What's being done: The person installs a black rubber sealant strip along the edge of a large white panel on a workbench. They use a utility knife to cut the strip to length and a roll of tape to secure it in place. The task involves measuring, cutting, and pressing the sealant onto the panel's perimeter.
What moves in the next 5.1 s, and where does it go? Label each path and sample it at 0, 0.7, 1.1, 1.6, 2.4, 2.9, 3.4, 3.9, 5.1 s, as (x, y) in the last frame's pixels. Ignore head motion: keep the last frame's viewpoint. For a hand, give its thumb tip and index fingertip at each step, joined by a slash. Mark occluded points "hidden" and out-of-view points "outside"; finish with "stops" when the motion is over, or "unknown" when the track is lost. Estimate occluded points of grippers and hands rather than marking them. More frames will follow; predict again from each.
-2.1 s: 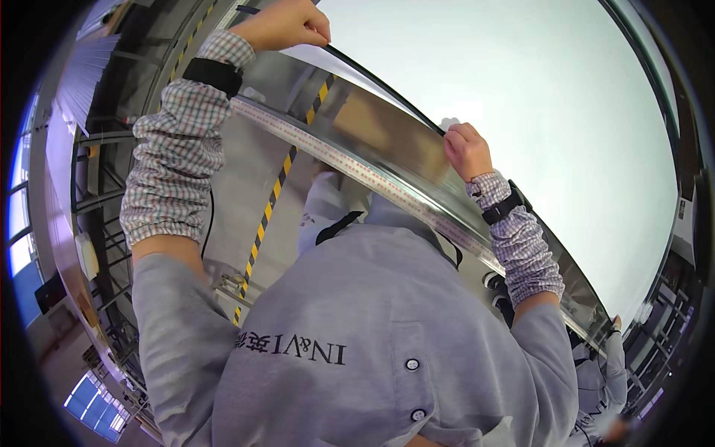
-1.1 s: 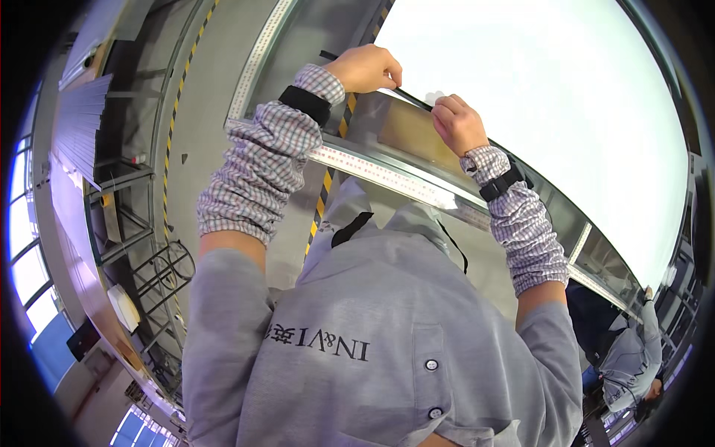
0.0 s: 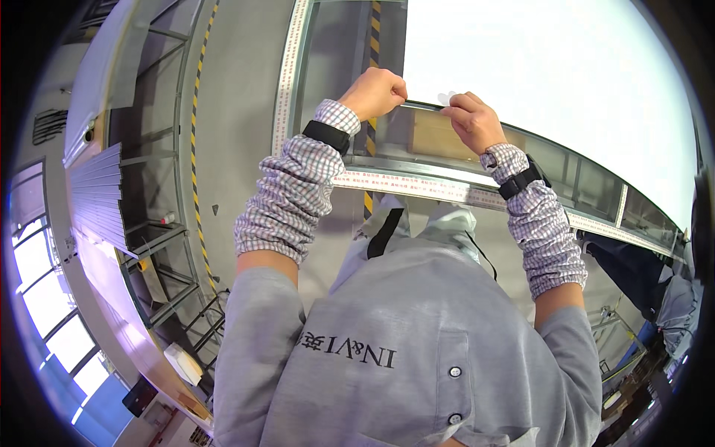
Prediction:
long black rubber strip: (547, 140) (557, 144) (563, 156) (578, 170) (582, 176) (586, 169) (588, 172) (595, 175) (619, 181)
pink-handled thread snips: hidden hidden outside outside (421, 21) (396, 145) (400, 136) (403, 128) hidden
left hand: (400, 98)/(403, 95) (401, 100)/(399, 98) (403, 109)/(394, 107) (397, 112)/(389, 108) (405, 115)/(401, 111) (394, 103)/(393, 102) (394, 106)/(396, 107) (397, 108)/(395, 106) (395, 120)/(406, 115)
right hand: (455, 118)/(446, 114) (458, 118)/(449, 113) (488, 133)/(477, 125) (447, 78)/(440, 75) (419, 36)/(413, 36) (408, 130)/(389, 144) (412, 120)/(394, 134) (411, 119)/(400, 136) (403, 121)/(400, 124)

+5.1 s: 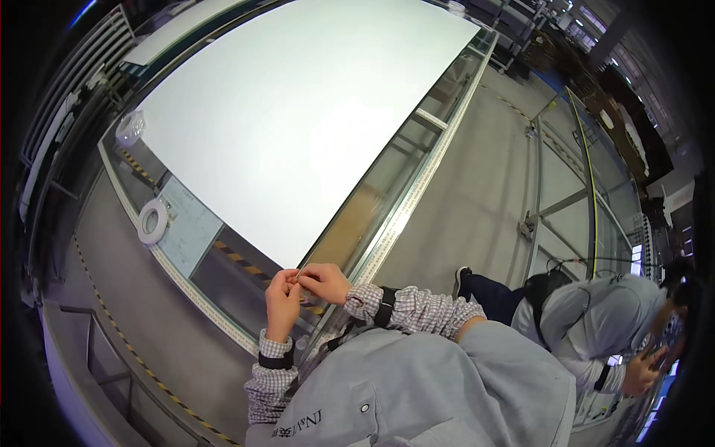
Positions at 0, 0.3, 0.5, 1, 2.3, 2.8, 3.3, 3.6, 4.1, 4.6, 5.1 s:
short black rubber piece: (298, 278) (325, 259) (368, 229) (500, 189) (441, 72) (438, 73) (438, 73) (451, 56) stops
left hand: (297, 283)/(298, 274) (325, 262)/(324, 253) (353, 221)/(352, 220) (403, 129)/(397, 121) (434, 81)/(433, 79) (432, 80)/(432, 80) (432, 81)/(432, 80) (440, 72)/(439, 72) (447, 64)/(447, 63) stops
right hand: (300, 279)/(301, 281) (331, 256)/(328, 261) (375, 214)/(372, 220) (494, 178)/(492, 180) (440, 75)/(439, 73) (437, 75)/(437, 75) (438, 75)/(437, 74) (448, 58)/(447, 58) stops

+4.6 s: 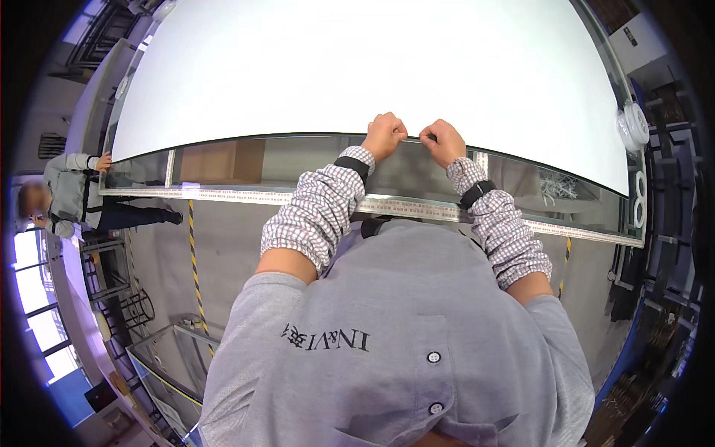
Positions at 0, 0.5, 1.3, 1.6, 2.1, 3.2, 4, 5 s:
short black rubber piece: (431, 137) (430, 138) (546, 174) (555, 211) (534, 164) (557, 171) (596, 189) (604, 178)
left hand: (403, 135)/(401, 136) (401, 135)/(399, 134) (381, 134)/(380, 132) (385, 132)/(383, 132) (523, 158)/(524, 155) (520, 159)/(519, 157) (584, 186)/(589, 182) (582, 178)/(582, 177)
right hand: (424, 140)/(424, 138) (422, 139)/(423, 137) (537, 169)/(542, 170) (553, 203)/(554, 202) (534, 164)/(534, 159) (558, 169)/(559, 168) (595, 188)/(596, 183) (603, 177)/(603, 175)

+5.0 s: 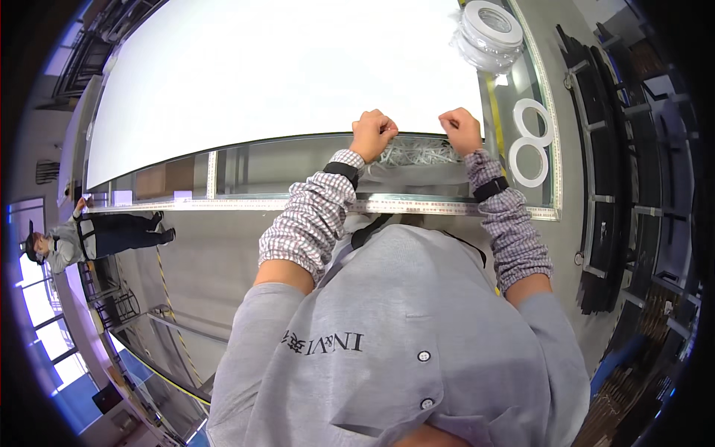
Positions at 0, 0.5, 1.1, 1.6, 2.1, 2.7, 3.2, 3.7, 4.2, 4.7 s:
short black rubber piece: (454, 124) (451, 144) (420, 188) hidden hidden hidden hidden hidden hidden hidden
plastic-wrapped stack of white tape rolls: (488, 37) (488, 37) (488, 37) (488, 37) (478, 33) (506, 36) (513, 31) (512, 25) stops
left hand: (395, 133)/(392, 132) (415, 136)/(414, 132) (340, 219)/(337, 218) (448, 100)/(440, 89) (455, 25)/(441, 28) (481, 35)/(456, 31) (473, 41)/(438, 52) (429, 151)/(424, 179) (426, 197)/(432, 204) (422, 192)/(423, 200)
right hand: (441, 123)/(440, 120) (440, 145)/(441, 142) (426, 217)/(429, 210) (503, 240)/(497, 239) (605, 236)/(608, 242) (572, 109)/(570, 112) (545, 60)/(543, 61) (510, 17)/(510, 20) outside/(504, 2) outside

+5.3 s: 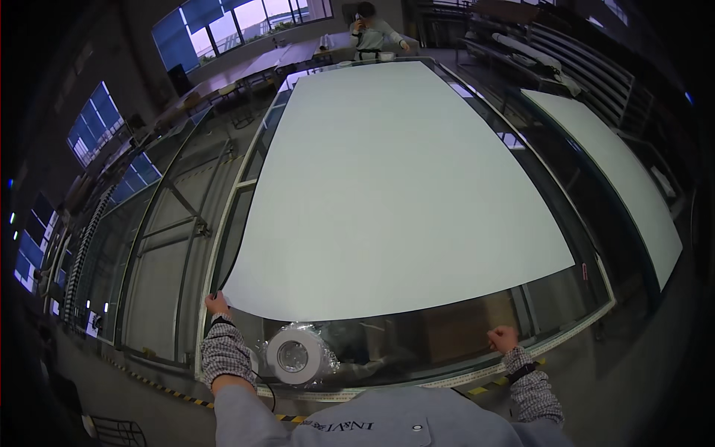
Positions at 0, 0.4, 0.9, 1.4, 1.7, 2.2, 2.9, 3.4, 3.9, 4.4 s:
large white sheet panel: (385, 173) (385, 173) (376, 184) (360, 197) (360, 188) (375, 186) (380, 171) (390, 168) stops
left hand: (218, 291)/(212, 294) (217, 294)/(216, 295) (223, 301)/(221, 302) (227, 299)/(228, 302) (228, 298)/(229, 302) (227, 300)/(227, 304) (218, 298)/(216, 301) (216, 297)/(213, 300) stops
right hand: (490, 332)/(490, 338) (540, 294)/(543, 297) (553, 274)/(555, 276) (543, 262)/(548, 262) (541, 265)/(547, 264) (546, 275)/(552, 273) (560, 265)/(569, 262) (566, 264)/(576, 259) (573, 263)/(583, 260) (583, 255)/(584, 251)

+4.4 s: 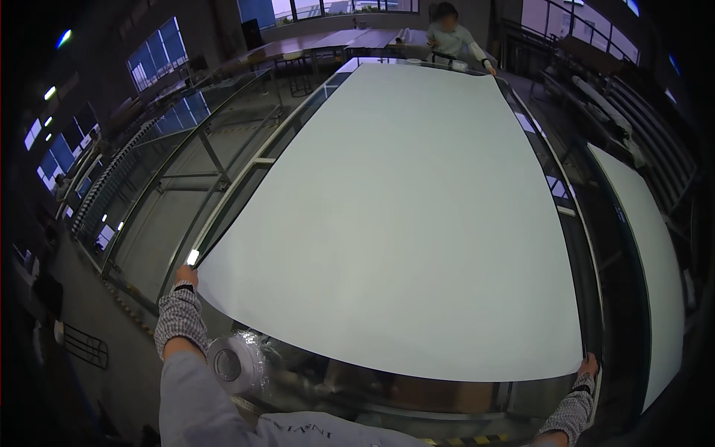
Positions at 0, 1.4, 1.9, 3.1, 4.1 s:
large white sheet panel: (411, 201) (357, 208) (355, 209) (401, 196) (372, 235)
long black rubber strip: (287, 148) (283, 144) (285, 145) (284, 148) (258, 139)
left hand: (193, 270)/(189, 271) (200, 270)/(199, 270) (202, 270)/(202, 271) (197, 278)/(195, 276) (181, 248)/(180, 246)
right hand: (585, 360)/(588, 355) (583, 334)/(587, 335) (588, 335)/(592, 334) (588, 353)/(592, 352) (627, 319)/(629, 314)

